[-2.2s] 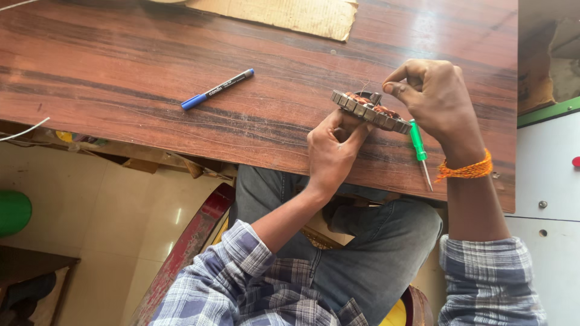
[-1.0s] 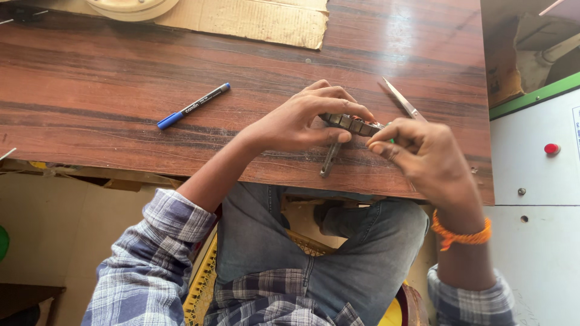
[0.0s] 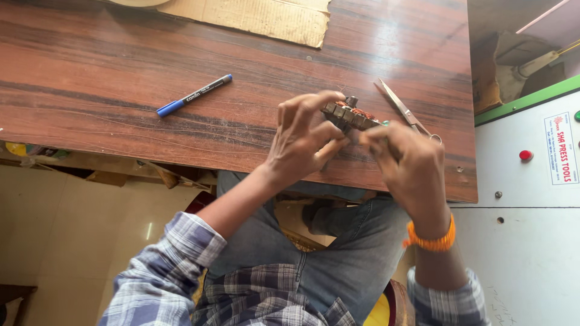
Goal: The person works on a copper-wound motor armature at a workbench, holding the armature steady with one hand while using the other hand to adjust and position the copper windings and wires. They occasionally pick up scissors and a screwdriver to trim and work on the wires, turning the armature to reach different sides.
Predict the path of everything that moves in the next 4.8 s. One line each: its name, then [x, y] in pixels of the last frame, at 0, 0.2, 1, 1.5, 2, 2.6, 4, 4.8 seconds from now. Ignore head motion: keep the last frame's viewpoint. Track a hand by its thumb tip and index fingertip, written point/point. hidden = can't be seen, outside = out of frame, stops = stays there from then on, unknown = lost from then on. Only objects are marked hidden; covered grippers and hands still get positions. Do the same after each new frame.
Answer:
left hand: [348, 147]/[339, 139] [344, 133]/[338, 133] [347, 133]/[377, 98] [348, 141]/[378, 128] [349, 146]/[341, 141] [345, 125]/[341, 119] [347, 143]/[335, 142] [345, 129]/[337, 127]
right hand: [370, 140]/[370, 137] [368, 103]/[365, 100] [382, 124]/[380, 121] [354, 143]/[353, 138] [376, 138]/[380, 137] [370, 99]/[369, 98] [386, 135]/[384, 132] [372, 98]/[373, 96]

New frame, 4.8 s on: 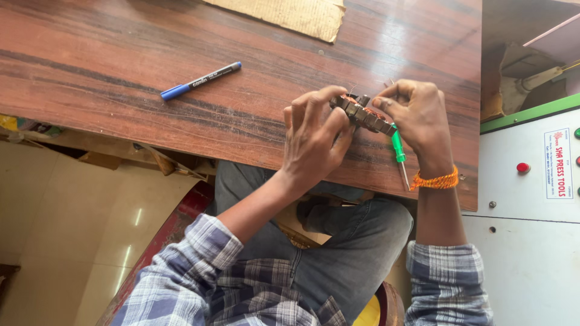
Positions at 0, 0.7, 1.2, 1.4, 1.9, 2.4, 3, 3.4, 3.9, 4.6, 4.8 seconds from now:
copper-wound motor armature: [362, 113] [362, 119] [368, 121] [366, 119] [355, 110] [360, 109] [357, 118] [342, 117] [349, 123] [337, 111] [343, 113]
left hand: [350, 128]/[342, 126] [353, 133]/[382, 114] [352, 137]/[394, 107] [348, 136]/[380, 138] [352, 143]/[344, 140] [356, 128]/[349, 126] [346, 130]/[385, 88] [338, 127]/[370, 112] [326, 145]/[349, 144] [340, 133]/[333, 140] [337, 128]/[334, 133]
right hand: [379, 98]/[379, 97] [388, 133]/[388, 130] [365, 149]/[361, 139] [360, 163]/[357, 148] [382, 129]/[390, 128] [375, 94]/[376, 91] [389, 120]/[386, 117] [355, 139]/[354, 133] [339, 163]/[337, 156] [358, 101]/[359, 97] [362, 104]/[362, 103]

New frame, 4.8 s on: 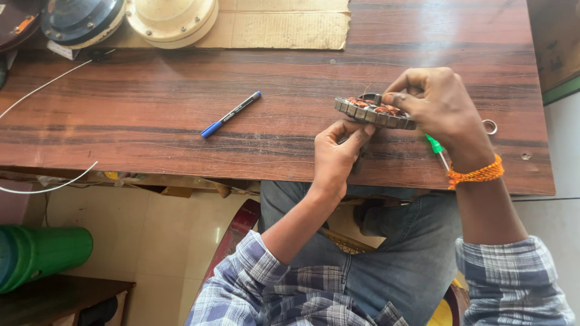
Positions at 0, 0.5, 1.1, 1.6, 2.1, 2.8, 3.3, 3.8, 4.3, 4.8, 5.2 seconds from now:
copper-wound motor armature: [373, 111] [384, 119] [383, 122] [374, 122] [369, 133] [375, 129] [375, 116] [381, 116] [395, 129] [383, 128] [383, 124]
left hand: [370, 127]/[367, 133] [376, 136]/[405, 80] [373, 136]/[404, 99] [325, 141]/[352, 115] [297, 151]/[318, 130] [366, 170]/[372, 155] [375, 145]/[366, 144] [379, 137]/[372, 134] [380, 142]/[399, 116] [370, 138]/[394, 117] [367, 160]/[381, 151]
right hand: [391, 98]/[392, 97] [424, 98]/[422, 96] [382, 154]/[381, 151] [376, 190]/[383, 195] [378, 228]/[378, 223] [380, 185]/[378, 176] [403, 105]/[406, 104] [401, 94]/[398, 94] [430, 103]/[432, 102] [386, 156]/[386, 152] [377, 178]/[373, 172]

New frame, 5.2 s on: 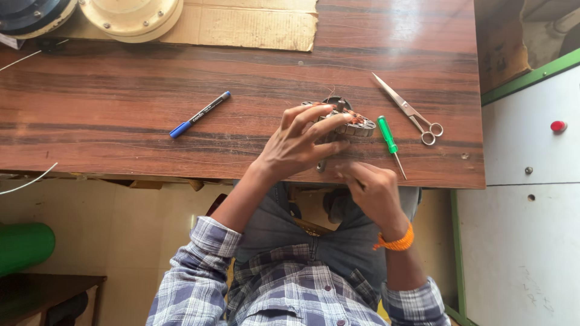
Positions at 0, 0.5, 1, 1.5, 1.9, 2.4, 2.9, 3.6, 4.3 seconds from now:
copper-wound motor armature: [348, 122] [334, 113] [346, 116] [347, 115] [362, 125] [352, 127] [345, 119] [338, 112] [358, 123]
left hand: [334, 155]/[346, 148] [334, 140]/[329, 139] [343, 142]/[338, 142] [343, 130]/[341, 129] [354, 138]/[364, 116] [334, 135]/[360, 114] [331, 152]/[343, 145] [339, 132]/[333, 136] [341, 135]/[355, 111]
right hand: [342, 171]/[339, 167] [353, 110]/[358, 111] [367, 109]/[368, 108] [365, 94]/[364, 93] [390, 97]/[391, 95] [366, 151]/[363, 145] [339, 169]/[336, 165] [359, 99]/[360, 99] [385, 103]/[387, 104]

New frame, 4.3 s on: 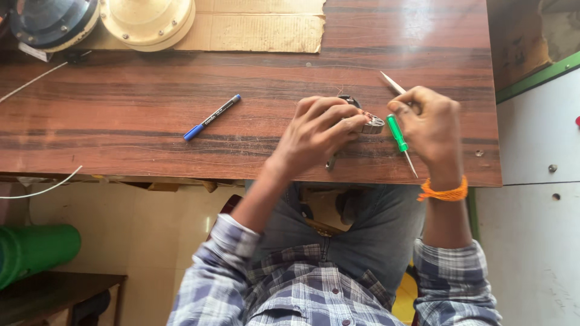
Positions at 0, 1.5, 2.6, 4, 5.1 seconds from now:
copper-wound motor armature: [368, 122] [335, 115] [357, 123] [335, 111] [364, 123]
left hand: [351, 134]/[364, 111] [339, 139]/[332, 143] [351, 136]/[364, 117] [343, 143]/[337, 143] [356, 135]/[370, 103]
right hand: [395, 102]/[397, 102] [348, 105]/[352, 102] [379, 145]/[375, 142] [354, 118]/[355, 113] [400, 90]/[403, 90]

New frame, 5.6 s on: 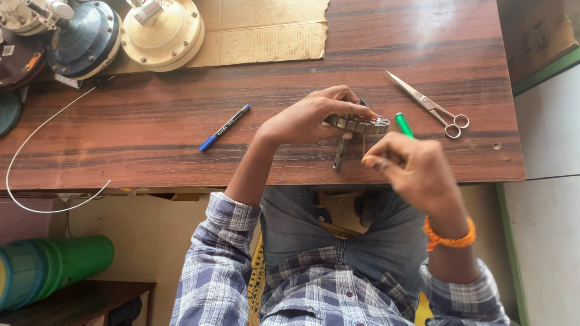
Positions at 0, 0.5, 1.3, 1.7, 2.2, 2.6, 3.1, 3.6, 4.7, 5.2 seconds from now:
copper-wound motor armature: [360, 122] [366, 117] [373, 108] [369, 110] [372, 121] [376, 120] [364, 113] [362, 111] [365, 112] [377, 123]
left hand: [347, 140]/[374, 114] [349, 155]/[370, 147] [371, 130]/[370, 134] [369, 127]/[359, 120] [367, 137]/[387, 89] [365, 132]/[391, 103] [372, 150]/[364, 147] [365, 131]/[365, 132] [366, 125]/[355, 116] [364, 133]/[386, 93]
right hand: [370, 162]/[372, 158] [374, 185]/[371, 181] [383, 92]/[387, 93] [403, 87]/[407, 86] [403, 128]/[404, 128] [368, 155]/[366, 152] [386, 148]/[395, 147] [374, 105]/[381, 105] [402, 95]/[406, 94] [401, 136]/[400, 130]

